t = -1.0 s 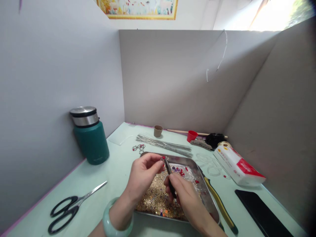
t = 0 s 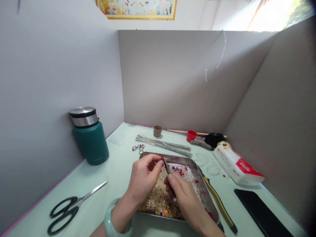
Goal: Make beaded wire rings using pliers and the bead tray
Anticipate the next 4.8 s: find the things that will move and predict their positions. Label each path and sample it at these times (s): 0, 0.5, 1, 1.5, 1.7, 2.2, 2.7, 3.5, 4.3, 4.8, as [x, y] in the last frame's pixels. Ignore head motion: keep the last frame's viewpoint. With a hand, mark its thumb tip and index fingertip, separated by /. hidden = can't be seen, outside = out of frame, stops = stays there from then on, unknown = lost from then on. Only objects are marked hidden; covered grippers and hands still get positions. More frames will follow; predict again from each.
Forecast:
black-handled pliers: [168, 171] [169, 171] [168, 171] [168, 171] [167, 171] [168, 171] [167, 172] [169, 172] [163, 193] [167, 198]
wire ring with red bead: [162, 159] [164, 161] [163, 161] [163, 160] [162, 161] [164, 158] [163, 159] [163, 160] [159, 156] [170, 169]
left hand: [162, 161]/[163, 162] [162, 164]/[165, 165] [162, 164]/[164, 165] [162, 163]/[164, 164] [162, 164]/[164, 163] [162, 162]/[165, 162] [161, 161]/[165, 159] [162, 162]/[167, 159] [158, 157]/[159, 156] [169, 166]/[170, 165]
right hand: [169, 174]/[168, 190] [169, 174]/[168, 189] [168, 176]/[166, 186] [168, 177]/[168, 188] [168, 177]/[168, 188] [168, 172]/[163, 188] [168, 175]/[166, 189] [170, 173]/[166, 191] [167, 194]/[168, 193] [171, 171]/[170, 178]

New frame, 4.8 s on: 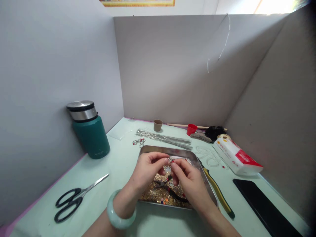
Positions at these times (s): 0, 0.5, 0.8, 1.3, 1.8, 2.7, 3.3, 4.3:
left hand: [170, 158]/[170, 157] [170, 158]/[169, 165] [171, 159]/[172, 169] [173, 164]/[171, 170] [171, 162]/[169, 165] [168, 162]/[172, 164] [168, 165]/[172, 162] [172, 156]/[172, 154]
right hand: [171, 163]/[170, 169] [171, 162]/[170, 160] [173, 163]/[172, 164] [175, 166]/[172, 166] [171, 164]/[171, 166] [170, 166]/[169, 170] stops

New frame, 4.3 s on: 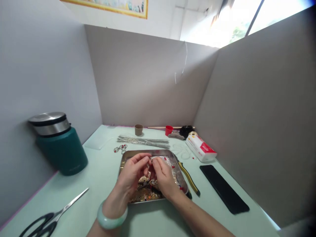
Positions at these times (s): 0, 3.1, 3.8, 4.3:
wire ring with red bead: [151, 159] [153, 149] [151, 153] [152, 152]
left hand: [150, 157]/[151, 155] [153, 150]/[154, 147] [151, 154]/[153, 153] [152, 154]/[154, 154]
right hand: [154, 160]/[149, 170] [124, 207]/[121, 204] [155, 153]/[151, 154] [155, 154]/[152, 154]

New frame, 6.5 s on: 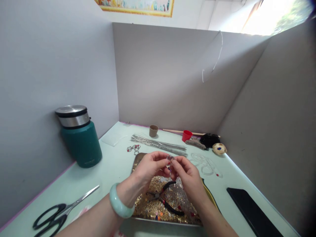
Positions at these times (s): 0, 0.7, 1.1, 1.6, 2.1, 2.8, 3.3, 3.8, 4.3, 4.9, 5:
black-handled pliers: [161, 196] [161, 196] [161, 196] [177, 164] [168, 168] [168, 165] [169, 166] [172, 168] [172, 165] [168, 168] [168, 167]
wire ring with red bead: [170, 158] [169, 159] [163, 154] [161, 153] [162, 150] [168, 154] [171, 154] [174, 156] [172, 159] [168, 155] [167, 155]
left hand: [172, 161]/[171, 159] [170, 158]/[170, 155] [165, 156]/[164, 147] [164, 154]/[158, 151] [164, 153]/[160, 152] [169, 157]/[164, 154] [174, 159]/[173, 167] [177, 165]/[178, 171] [176, 167]/[175, 160] [169, 159]/[167, 153] [168, 159]/[167, 153]
right hand: [173, 160]/[172, 164] [174, 159]/[170, 166] [167, 212]/[164, 192] [178, 163]/[172, 163] [169, 165]/[163, 166] [171, 162]/[169, 175] [172, 162]/[173, 175] [176, 165]/[182, 177] [173, 165]/[179, 177] [167, 166]/[169, 176] [168, 165]/[170, 175]

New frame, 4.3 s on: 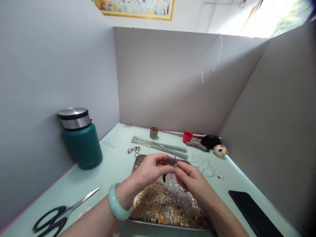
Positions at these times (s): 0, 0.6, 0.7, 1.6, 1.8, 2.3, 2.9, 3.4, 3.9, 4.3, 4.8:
black-handled pliers: [172, 167] [168, 170] [168, 170] [171, 166] [171, 167] [177, 166] [165, 177] [167, 173] [182, 163] [181, 167] [164, 163]
wire ring with red bead: [172, 161] [168, 157] [168, 157] [169, 157] [169, 156] [179, 152] [169, 160] [161, 154] [163, 156] [163, 155] [160, 150]
left hand: [177, 169]/[176, 162] [169, 161]/[168, 155] [169, 161]/[167, 155] [171, 161]/[168, 156] [172, 161]/[170, 155] [180, 178]/[180, 179] [174, 167]/[173, 152] [165, 157]/[167, 147] [163, 156]/[163, 150] [165, 154]/[163, 151] [161, 150]/[159, 149]
right hand: [173, 167]/[180, 180] [168, 168]/[170, 178] [169, 167]/[171, 177] [170, 169]/[168, 177] [171, 167]/[167, 175] [178, 165]/[171, 165] [171, 171]/[167, 180] [169, 175]/[173, 186] [175, 163]/[171, 163] [177, 167]/[170, 170] [163, 164]/[162, 177]

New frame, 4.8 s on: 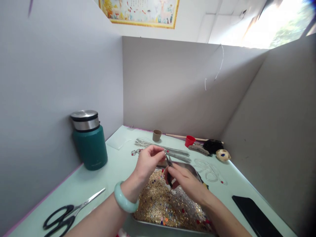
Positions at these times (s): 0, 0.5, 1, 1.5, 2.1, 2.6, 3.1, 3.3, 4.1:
black-handled pliers: [170, 165] [171, 159] stops
right hand: [169, 166]/[167, 179] [170, 160]/[172, 174] [172, 159]/[174, 173] [172, 159]/[175, 172] [171, 160]/[174, 172] [171, 160]/[172, 170] [171, 161]/[172, 169] [171, 161]/[172, 168] [173, 159]/[172, 176]

